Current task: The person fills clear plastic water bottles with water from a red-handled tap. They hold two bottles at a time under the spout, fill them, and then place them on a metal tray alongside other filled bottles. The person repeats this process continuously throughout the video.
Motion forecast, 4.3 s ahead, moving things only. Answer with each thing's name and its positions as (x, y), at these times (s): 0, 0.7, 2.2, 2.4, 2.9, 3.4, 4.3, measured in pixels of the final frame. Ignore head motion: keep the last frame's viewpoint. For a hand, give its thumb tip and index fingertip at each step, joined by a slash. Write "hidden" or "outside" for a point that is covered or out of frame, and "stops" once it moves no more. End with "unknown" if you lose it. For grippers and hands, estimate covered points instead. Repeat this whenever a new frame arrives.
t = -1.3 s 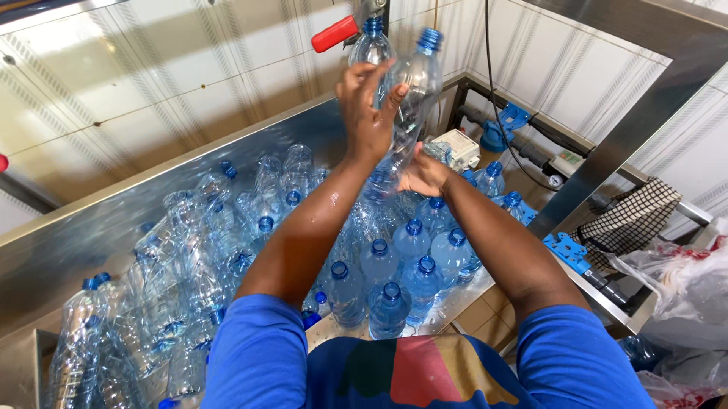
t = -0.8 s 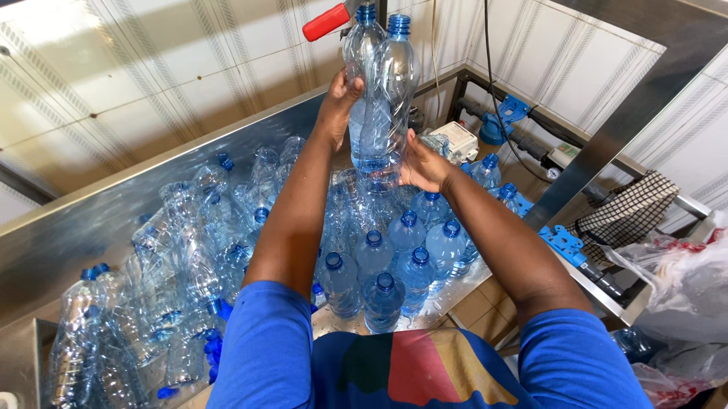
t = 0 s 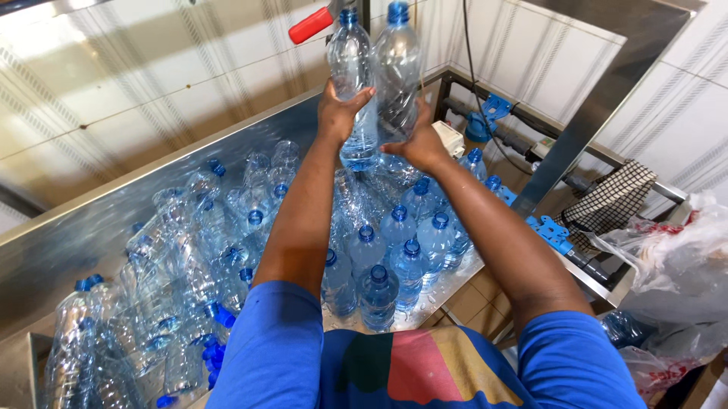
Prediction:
clear plastic bottle: (354, 89) (351, 90) (354, 92) (353, 90) (351, 93) (341, 95) (276, 299)
clear plastic bottle: (398, 75) (398, 73) (397, 77) (399, 77) (397, 77) (394, 84) (357, 127)
left hand: (382, 83)/(333, 72) (378, 85)/(333, 72) (380, 87)/(351, 69) (381, 86)/(352, 69) (387, 80)/(352, 69) (369, 95)/(335, 88) (301, 315)/(275, 287)
right hand: (373, 150)/(417, 89) (371, 140)/(400, 106) (371, 140)/(399, 104) (372, 141)/(401, 104) (379, 136)/(409, 93) (397, 135)/(415, 81) (330, 139)/(368, 89)

